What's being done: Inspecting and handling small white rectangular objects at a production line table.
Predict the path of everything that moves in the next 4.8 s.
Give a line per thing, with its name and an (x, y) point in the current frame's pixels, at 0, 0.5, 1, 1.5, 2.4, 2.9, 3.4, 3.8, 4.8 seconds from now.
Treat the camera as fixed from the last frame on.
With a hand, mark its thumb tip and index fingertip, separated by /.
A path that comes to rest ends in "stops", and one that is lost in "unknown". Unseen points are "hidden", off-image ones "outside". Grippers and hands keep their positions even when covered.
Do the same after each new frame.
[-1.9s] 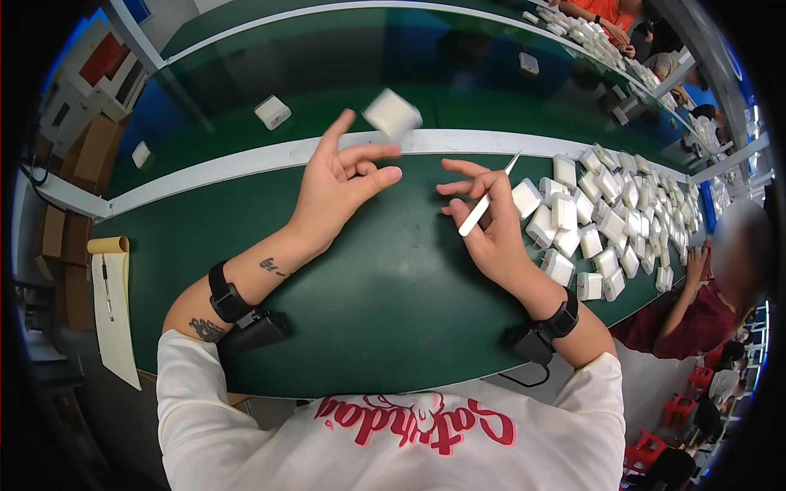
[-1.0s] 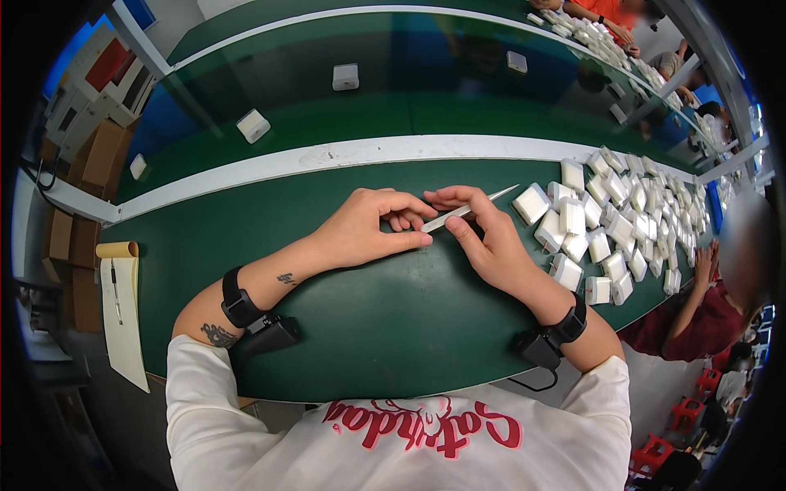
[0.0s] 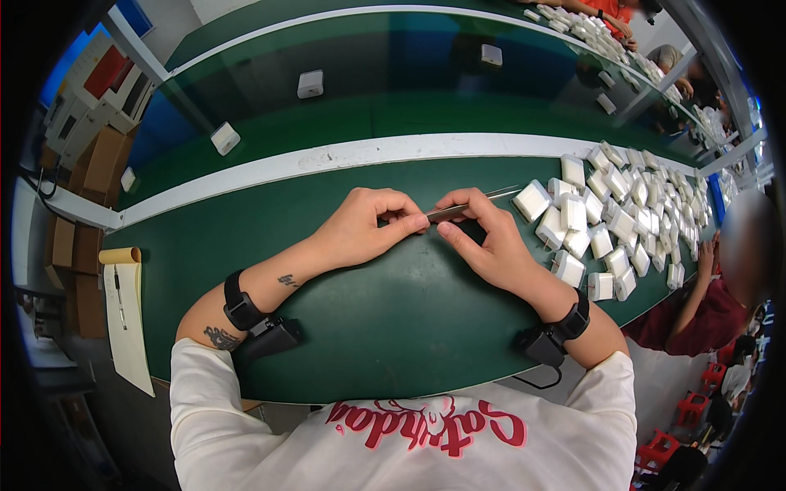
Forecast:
metal tweezers: (468, 206) (468, 207) (464, 211) (468, 207) (485, 197) (477, 216) (462, 216) (493, 196) (503, 228)
white wrapped charger: (491, 54) (491, 54) (491, 54) (491, 54) (491, 54) (491, 54) (402, 46) (448, 172) (425, 238)
left hand: (426, 228)/(420, 224) (426, 224)/(424, 221) (423, 226)/(420, 224) (427, 219)/(427, 222) (444, 221)/(438, 218) (405, 129)/(401, 119) (411, 58)/(393, 40) (408, 183)/(411, 143) (422, 264)/(428, 206)
right hand: (441, 227)/(442, 206) (441, 229)/(441, 207) (445, 230)/(442, 207) (450, 228)/(447, 206) (463, 215)/(461, 193) (445, 230)/(465, 224) (438, 235)/(455, 226) (441, 228)/(479, 206) (444, 271)/(491, 241)

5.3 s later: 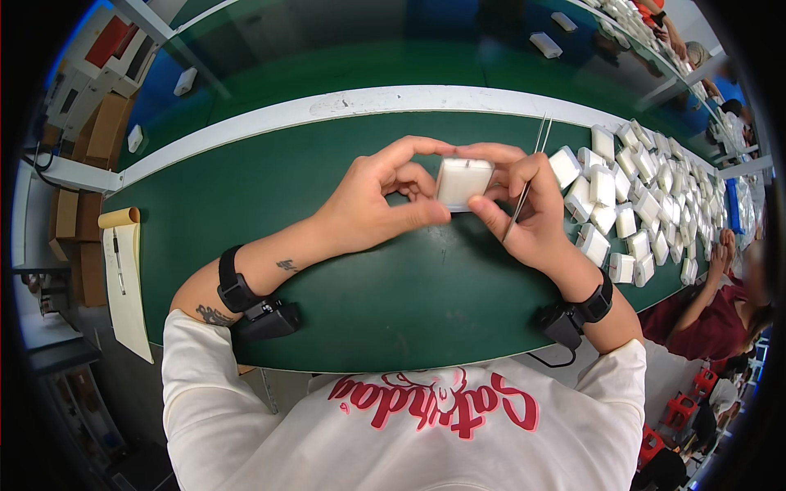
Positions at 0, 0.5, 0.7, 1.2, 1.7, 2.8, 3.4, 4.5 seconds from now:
metal tweezers: (527, 182) (531, 180) (535, 188) (524, 168) (528, 163) (532, 181) (528, 183) (539, 176)
white wrapped charger: (463, 183) (465, 184) (468, 192) (456, 166) (186, 74) stops
white wrapped charger: (545, 45) (545, 45) (545, 45) (545, 45) (503, 32) (461, 174) (458, 186) (467, 173)
left hand: (446, 232)/(448, 152) (446, 216)/(452, 146) (450, 225)/(455, 154) (429, 203)/(442, 133) (500, 54)/(477, 28) (450, 204)/(457, 142) (455, 203)/(454, 136) (445, 210)/(461, 130)
right hand: (470, 202)/(509, 187) (461, 218)/(513, 186) (461, 227)/(517, 193) (455, 206)/(505, 170) (477, 171)/(511, 168) (463, 210)/(518, 190) (466, 205)/(510, 183) (465, 211)/(520, 177)

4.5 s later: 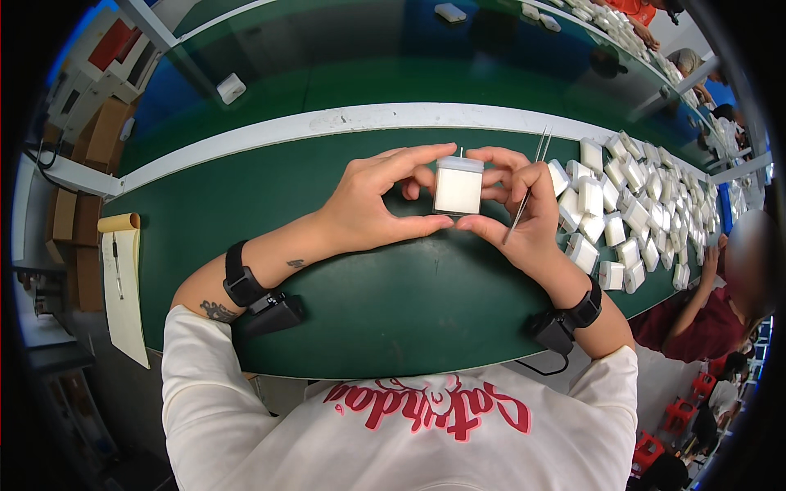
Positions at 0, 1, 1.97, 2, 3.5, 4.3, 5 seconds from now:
metal tweezers: (527, 188) (521, 181) (506, 169) (513, 167) (562, 147) (491, 187) (497, 178)
white wrapped charger: (458, 185) (433, 142) (151, 139) stops
white wrapped charger: (450, 12) (450, 12) (448, 41) (458, 58) (522, 158) stops
left hand: (438, 222)/(453, 145) (416, 169)/(421, 110) (424, 59)/(409, 25) (429, 77)/(416, 38) (428, 193)/(431, 157) (427, 210)/(434, 180) (424, 211)/(431, 185)
right hand: (457, 222)/(509, 189) (458, 203)/(501, 184) (462, 186)/(492, 174) (466, 181)/(498, 170) (522, 179)/(547, 156) (488, 201)/(472, 165) (481, 211)/(478, 151)

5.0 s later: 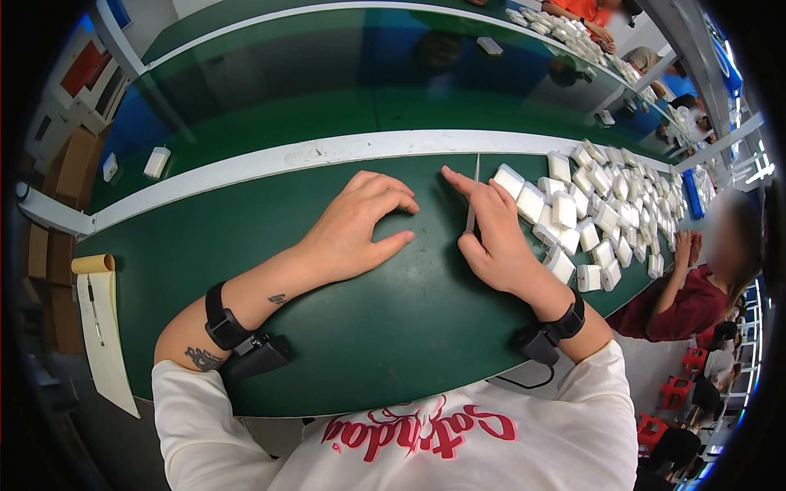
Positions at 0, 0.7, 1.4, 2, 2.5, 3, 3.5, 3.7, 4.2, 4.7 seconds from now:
metal tweezers: (473, 200) (452, 213) (448, 218) (472, 31) (459, 61) (473, 232) (496, 240) (496, 234) stops
white wrapped charger: (489, 45) (489, 45) (489, 45) (442, 37) (411, 36) (432, 203) (439, 211) (438, 215) (441, 226) (437, 209)
left hand: (404, 239)/(410, 213) (415, 273)/(411, 246) (416, 256)/(412, 248) (423, 247)/(427, 242) (409, 205)/(380, 130) (422, 245)/(415, 185) (422, 252)/(426, 192) (420, 253)/(421, 193) (420, 267)/(439, 186) (422, 255)/(422, 182)
right hand: (460, 233)/(453, 176) (427, 252)/(445, 182) (426, 247)/(438, 186) (435, 38)/(460, 28) (426, 54)/(443, 54) (439, 234)/(464, 217) (438, 257)/(484, 237) (439, 255)/(484, 233) (457, 219)/(480, 216) (442, 247)/(485, 217)

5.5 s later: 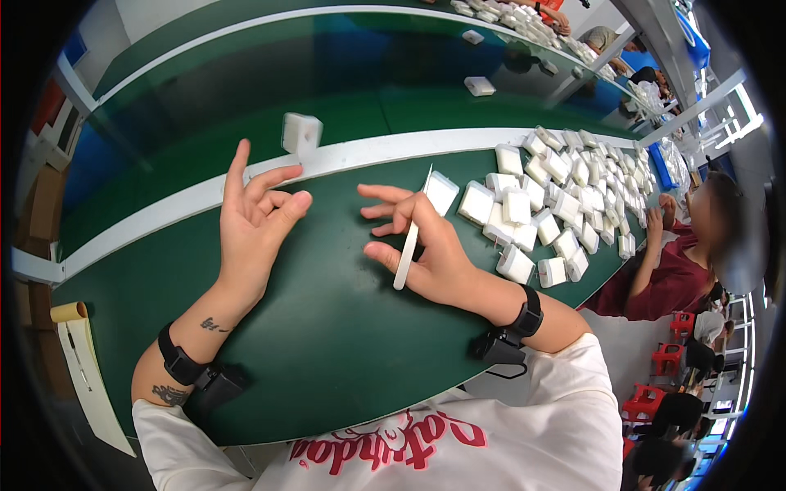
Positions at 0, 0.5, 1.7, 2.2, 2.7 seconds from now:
metal tweezers: (413, 231) (453, 176) (425, 243) (443, 248) (427, 244)
white wrapped charger: (301, 133) (267, 96) stops
white wrapped charger: (479, 86) (479, 86) (365, 260) (368, 266) (372, 276)
left hand: (316, 195)/(287, 146) (328, 215)/(335, 200) (358, 279)/(360, 216) (364, 284)/(362, 218) (370, 289)/(378, 212)
right hand: (378, 251)/(404, 229) (413, 194)/(447, 175) (381, 273)/(408, 244) (383, 274)/(420, 253) (379, 270)/(408, 235)

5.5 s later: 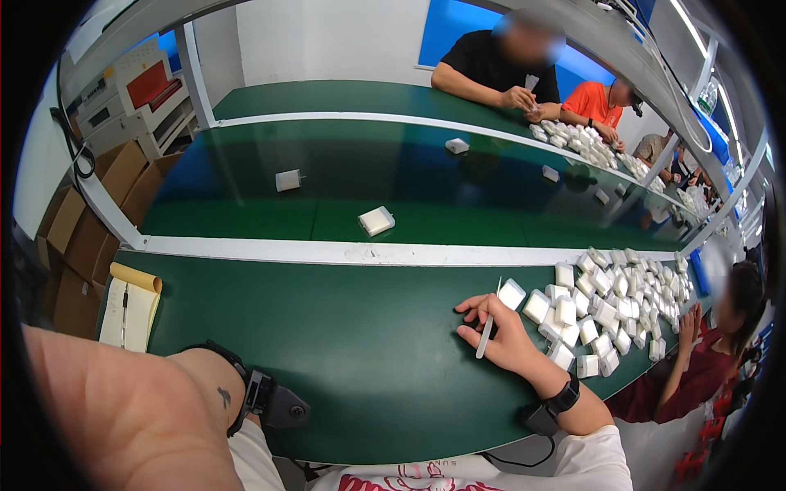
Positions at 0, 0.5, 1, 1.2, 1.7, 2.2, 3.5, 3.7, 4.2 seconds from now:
metal tweezers: (490, 319) (489, 320) (493, 314) (494, 314) (442, 152) (428, 144) (496, 332) (504, 331) (494, 332)
white wrapped charger: (457, 146) (457, 146) (457, 146) (457, 146) (457, 146) (369, 113) (473, 310) (470, 313) (450, 332)
right hand: (459, 332)/(483, 320) (458, 332)/(482, 320) (468, 327)/(488, 314) (464, 325)/(485, 309) (418, 160)/(440, 156) (416, 147)/(428, 141) (474, 323)/(487, 324) (464, 342)/(496, 324) (452, 353)/(486, 332)

